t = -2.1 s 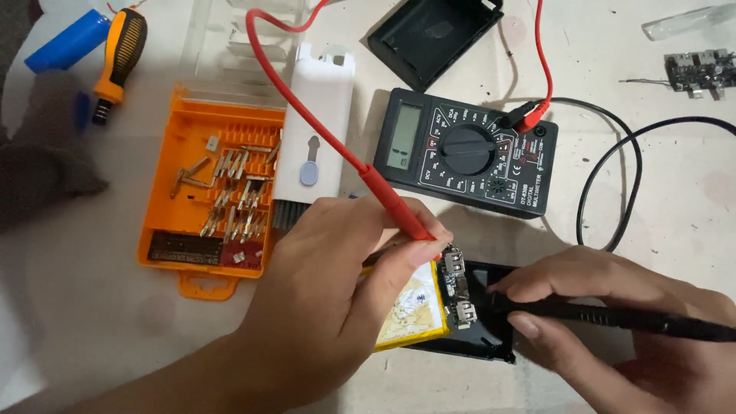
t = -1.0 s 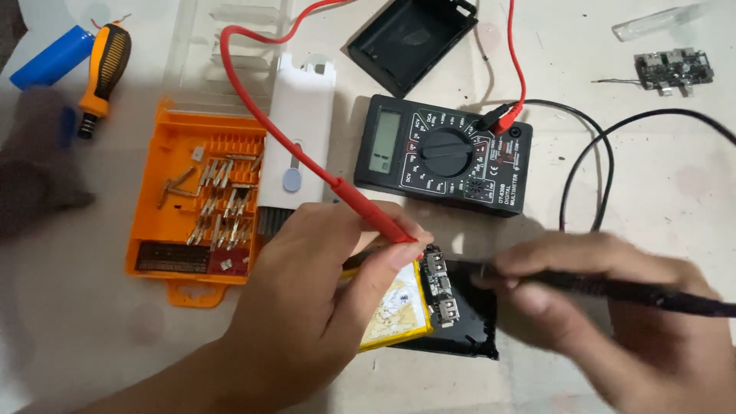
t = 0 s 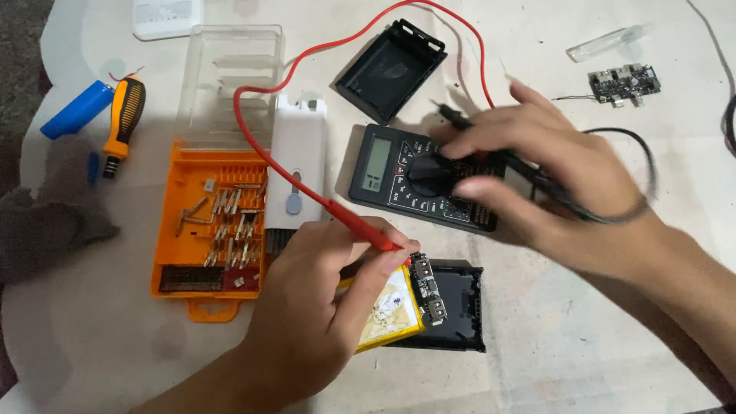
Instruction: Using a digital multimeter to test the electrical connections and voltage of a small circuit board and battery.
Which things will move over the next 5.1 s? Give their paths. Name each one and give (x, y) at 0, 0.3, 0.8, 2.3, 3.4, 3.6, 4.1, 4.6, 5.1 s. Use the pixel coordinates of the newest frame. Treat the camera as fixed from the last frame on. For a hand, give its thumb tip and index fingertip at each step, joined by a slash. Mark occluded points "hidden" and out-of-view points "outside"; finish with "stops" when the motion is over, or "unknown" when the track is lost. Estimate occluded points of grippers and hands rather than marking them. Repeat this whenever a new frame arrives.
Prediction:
red multimeter probe: (366, 230) (366, 231) (373, 208) (337, 217) (325, 236) (322, 233) (340, 293) (369, 295) (310, 238)
black multimeter probe: (500, 152) (544, 227) (537, 266) (509, 290) (499, 308) (502, 313) (543, 251) (537, 266) (522, 275)
yellow battery with USB circuit board: (393, 306) (394, 302) (392, 305) (357, 338) (357, 338) (357, 338) (355, 339) (384, 336) (374, 347)
left hand: (389, 257)/(402, 240) (391, 257)/(394, 239) (392, 234)/(399, 244) (368, 246)/(364, 253) (363, 252)/(354, 287) (358, 243)/(347, 272) outside/(339, 274) (401, 390)/(356, 301) (351, 256)/(350, 300)
right hand: (468, 187)/(457, 153) (527, 237)/(476, 191) (490, 280)/(491, 278) (476, 310)/(468, 297) (468, 316)/(462, 309) (471, 321)/(461, 310) (500, 244)/(460, 241) (490, 275)/(462, 266) (588, 228)/(448, 249)

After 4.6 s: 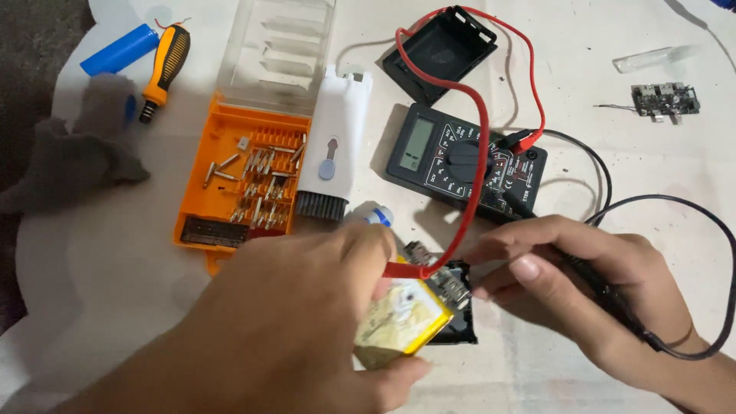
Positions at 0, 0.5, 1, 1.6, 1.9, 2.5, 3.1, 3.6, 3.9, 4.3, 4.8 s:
red multimeter probe: (393, 270) (352, 198) (364, 211) (364, 203) (364, 198) stops
black multimeter probe: (572, 259) (558, 263) (564, 255) (526, 195) (530, 221) (528, 229) (526, 230) (524, 229) stops
left hand: (417, 368)/(379, 275) (394, 220)/(381, 267) (398, 224)/(405, 232) (396, 214)/(391, 229) (395, 211)/(386, 222) (388, 212)/(389, 225) (386, 209)/(388, 224) (384, 214)/(388, 226) (383, 213)/(388, 225) (387, 213)/(389, 223) (389, 208)/(386, 217)
right hand: (522, 263)/(490, 253) (642, 217)/(477, 235) (523, 279)/(514, 240) (483, 223)/(448, 221) (489, 248)/(473, 237) (481, 255)/(465, 264) (482, 255)/(463, 272) (479, 256)/(463, 269) (482, 256)/(464, 268) (477, 253)/(459, 270) (478, 249)/(460, 247)

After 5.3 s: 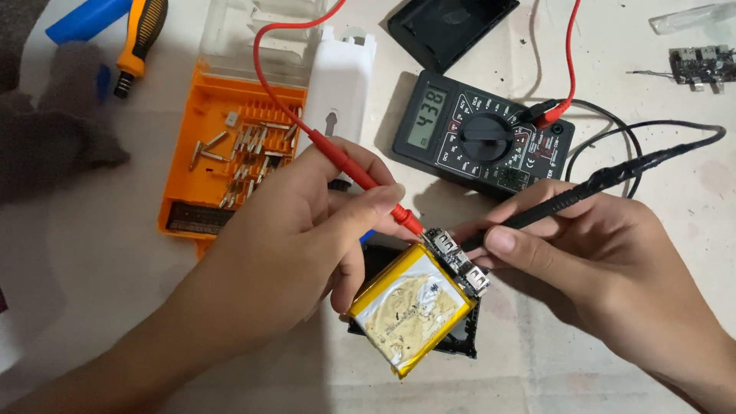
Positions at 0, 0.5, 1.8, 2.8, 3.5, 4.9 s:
red multimeter probe: (365, 182) (367, 184) (360, 180) (337, 185) (333, 187) (341, 184)
black multimeter probe: (541, 210) (546, 211) (540, 210) (535, 209) (555, 198) (555, 202)
left hand: (394, 194)/(393, 206) (390, 196)/(392, 207) (393, 200)/(389, 209) (363, 202)/(361, 205) (351, 194)/(353, 195) (367, 191)/(357, 204)
right hand: (493, 241)/(475, 248) (501, 238)/(485, 234) (488, 240)/(478, 240) (484, 240)/(468, 237) (493, 236)/(469, 230) (500, 227)/(478, 242)

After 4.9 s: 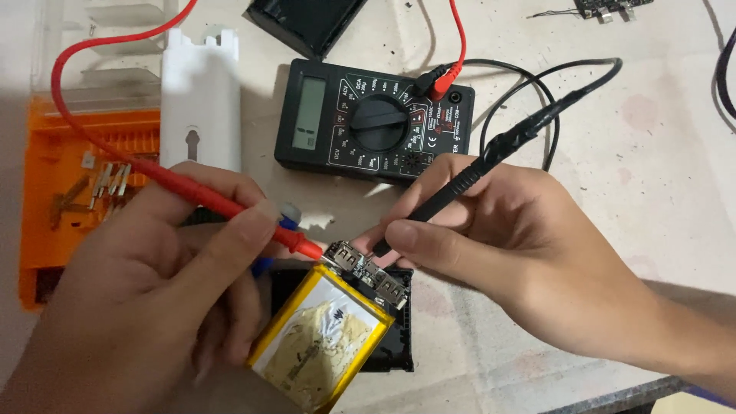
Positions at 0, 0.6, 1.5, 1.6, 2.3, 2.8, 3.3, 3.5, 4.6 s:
black multimeter probe: (451, 191) (451, 192) (447, 208) (446, 209) (447, 208) (447, 212) (451, 210) (453, 209) (466, 207)
left hand: (264, 212)/(257, 228) (273, 217)/(271, 222) (275, 220)/(274, 227) (275, 220)/(274, 225) (258, 209)/(258, 221) (259, 215)/(259, 219) (261, 213)/(259, 220) (261, 214)/(259, 217) (271, 219)/(271, 224)
right hand: (395, 232)/(378, 252) (398, 232)/(380, 242) (388, 248)/(378, 273) (389, 249)/(380, 276) (383, 251)/(364, 262) (383, 254)/(367, 260) (384, 260)/(368, 265) (387, 264)/(375, 273) (400, 268)/(380, 255)

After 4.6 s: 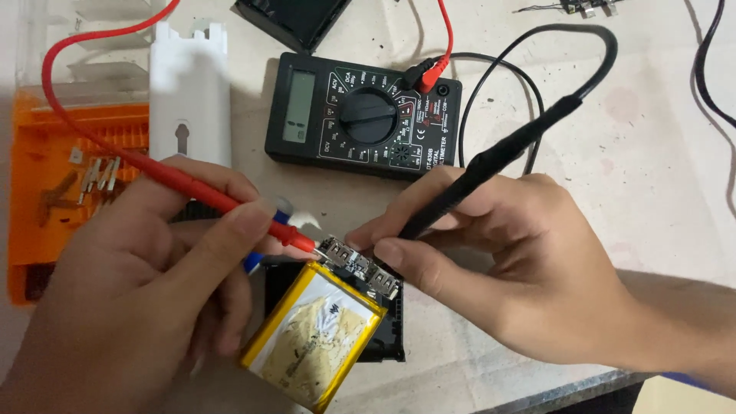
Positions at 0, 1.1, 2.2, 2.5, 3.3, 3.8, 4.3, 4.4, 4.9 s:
black multimeter probe: (454, 193) (462, 190) (455, 196) (458, 197) (457, 195) (458, 195) (461, 195) (460, 196) (460, 221)
left hand: (263, 212)/(263, 217) (263, 212)/(261, 213) (263, 214)/(263, 215) (263, 212)/(261, 216) (272, 209)/(271, 215) (269, 205)/(275, 213) (267, 205)/(275, 210) (268, 204)/(277, 208) (272, 203)/(276, 226)
right hand: (390, 254)/(371, 242) (390, 238)/(399, 250) (391, 243)/(394, 252) (391, 242)/(402, 247) (386, 240)/(383, 251) (388, 240)/(399, 278) (390, 241)/(390, 273) (392, 242)/(405, 285) (389, 267)/(387, 262)

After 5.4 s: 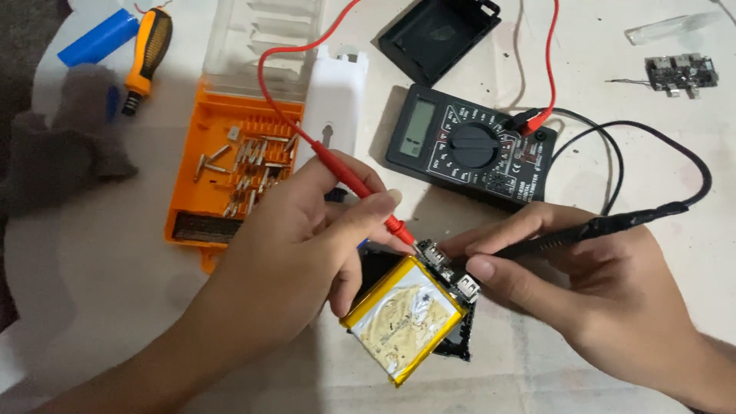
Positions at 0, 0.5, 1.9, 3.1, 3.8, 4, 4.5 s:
right hand: (477, 268)/(467, 272) (480, 264)/(471, 264) (484, 253)/(471, 270) (491, 253)/(487, 266) stops

